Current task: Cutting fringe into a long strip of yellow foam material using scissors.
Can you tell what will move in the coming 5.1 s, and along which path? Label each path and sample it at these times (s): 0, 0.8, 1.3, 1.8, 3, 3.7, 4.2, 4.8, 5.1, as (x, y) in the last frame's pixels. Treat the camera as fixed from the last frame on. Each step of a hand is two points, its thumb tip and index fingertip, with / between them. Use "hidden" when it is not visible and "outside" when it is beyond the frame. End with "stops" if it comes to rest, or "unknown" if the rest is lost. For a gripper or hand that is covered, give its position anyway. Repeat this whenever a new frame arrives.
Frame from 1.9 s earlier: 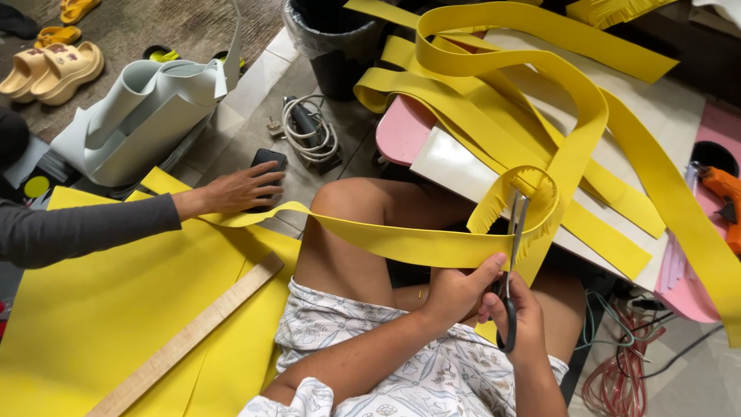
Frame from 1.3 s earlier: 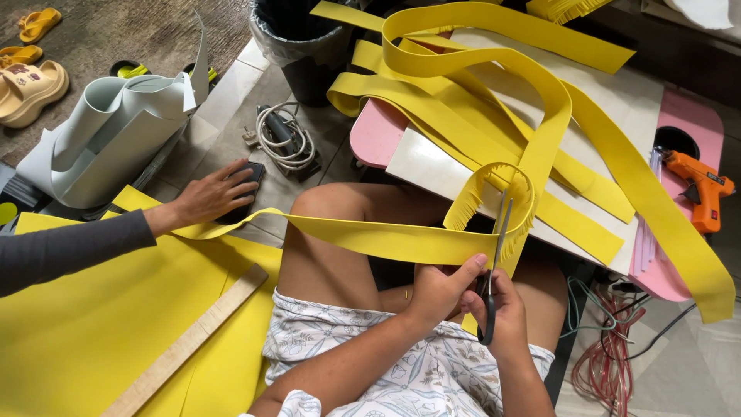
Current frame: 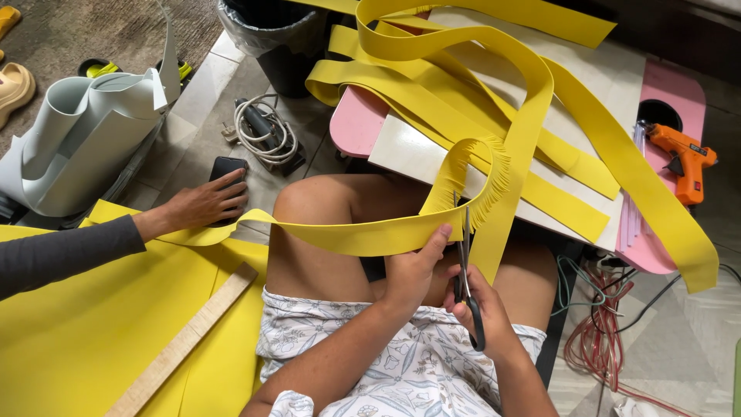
right hand: (456, 307)/(446, 275) (447, 307)/(445, 278) (444, 303)/(446, 279) (438, 300)/(448, 280) (437, 301)/(447, 282) (445, 302)/(448, 278) (442, 299)/(447, 278) (441, 296)/(447, 277) (441, 304)/(447, 280)

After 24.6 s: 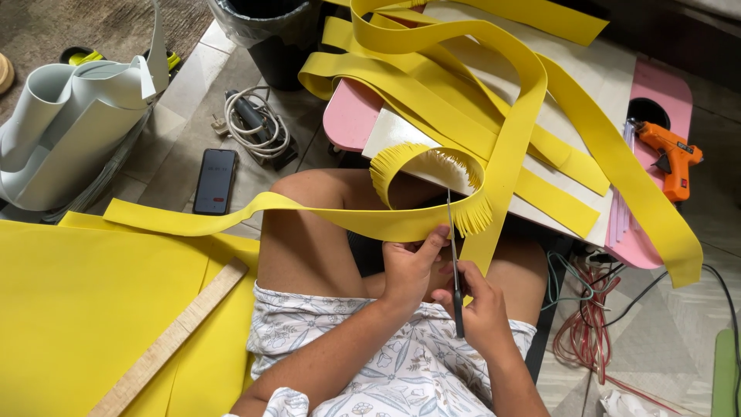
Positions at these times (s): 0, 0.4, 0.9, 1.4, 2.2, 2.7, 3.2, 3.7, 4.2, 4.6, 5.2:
black-handled scissors: (454, 261) (452, 265) (456, 260) (454, 260) (454, 259) (454, 259) (455, 257) (466, 258) (463, 257) (465, 257) (519, 278)
yellow foam strip with partly fringed edge: (421, 224) (421, 223) (424, 220) (423, 221) (423, 219) (424, 219) (426, 222) (436, 235) (436, 234) (439, 234) (467, 249)
left hand: (443, 232)/(443, 234) (442, 230)/(441, 234) (440, 231)/(438, 230) (441, 230)/(441, 234) (438, 228)/(439, 229) (440, 228)/(439, 230) (444, 231)/(443, 233) (450, 240)/(447, 256) (449, 238)/(446, 254) (450, 239)/(448, 258) (174, 255)/(177, 200)
right hand: (429, 296)/(444, 276) (430, 305)/(443, 276) (434, 294)/(442, 277) (430, 294)/(439, 280) (431, 299)/(443, 276) (431, 298)/(442, 278) (430, 293)/(443, 275) (449, 292)/(441, 261) (444, 288)/(439, 263) (450, 285)/(444, 266) (512, 297)/(492, 293)

